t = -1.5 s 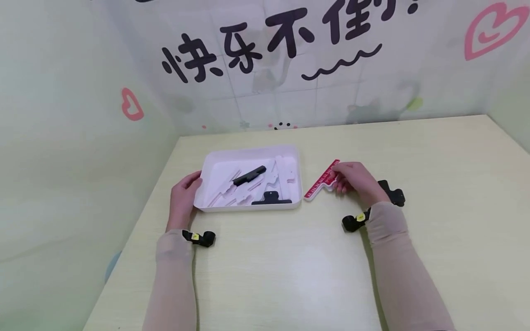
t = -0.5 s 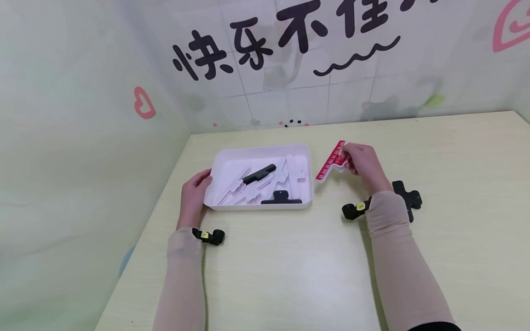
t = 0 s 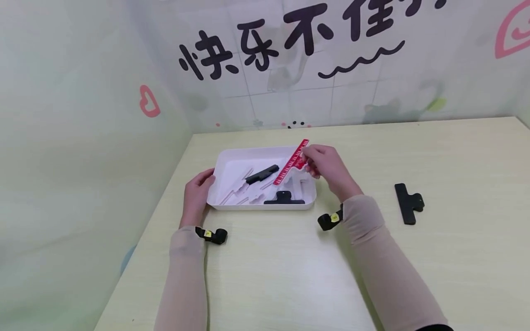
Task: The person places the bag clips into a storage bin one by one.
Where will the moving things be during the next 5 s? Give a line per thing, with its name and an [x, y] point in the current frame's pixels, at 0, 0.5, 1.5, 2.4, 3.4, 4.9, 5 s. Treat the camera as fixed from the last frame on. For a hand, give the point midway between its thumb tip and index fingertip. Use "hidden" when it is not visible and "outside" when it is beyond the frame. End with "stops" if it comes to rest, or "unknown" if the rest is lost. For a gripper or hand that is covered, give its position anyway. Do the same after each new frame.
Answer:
red and white bag clip: [292, 163] [266, 163] [276, 162] [279, 160] [282, 157] stops
right hand: [295, 154] [267, 158] [265, 165] [264, 162] [255, 163] [371, 160] [379, 163]

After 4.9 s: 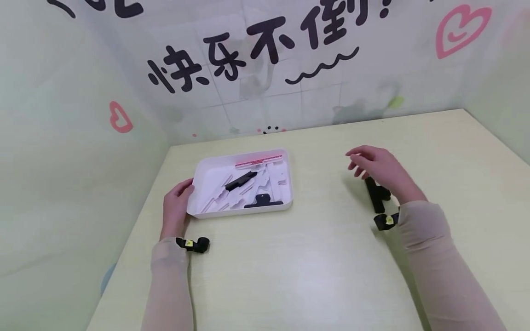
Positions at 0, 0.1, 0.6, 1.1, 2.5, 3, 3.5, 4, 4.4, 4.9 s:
black bag clip: [377, 194] [377, 194] [377, 194] [372, 195] [360, 185] [354, 184] [343, 179] [337, 169] [333, 168] [323, 163]
right hand: [340, 157] [347, 159] [374, 171] [367, 189] [356, 178] [347, 177] [336, 170] [332, 161] [331, 163] [325, 163]

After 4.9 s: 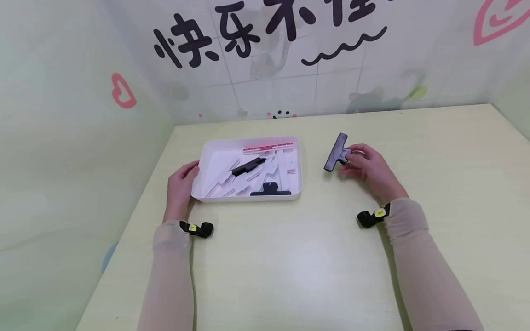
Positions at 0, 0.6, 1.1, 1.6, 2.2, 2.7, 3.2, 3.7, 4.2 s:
black bag clip: [337, 153] [330, 151] [299, 146] [243, 146] [231, 163] [233, 166] [233, 165] stops
right hand: [339, 153] [332, 150] [298, 144] [244, 148] [230, 162] [230, 165] [227, 166] stops

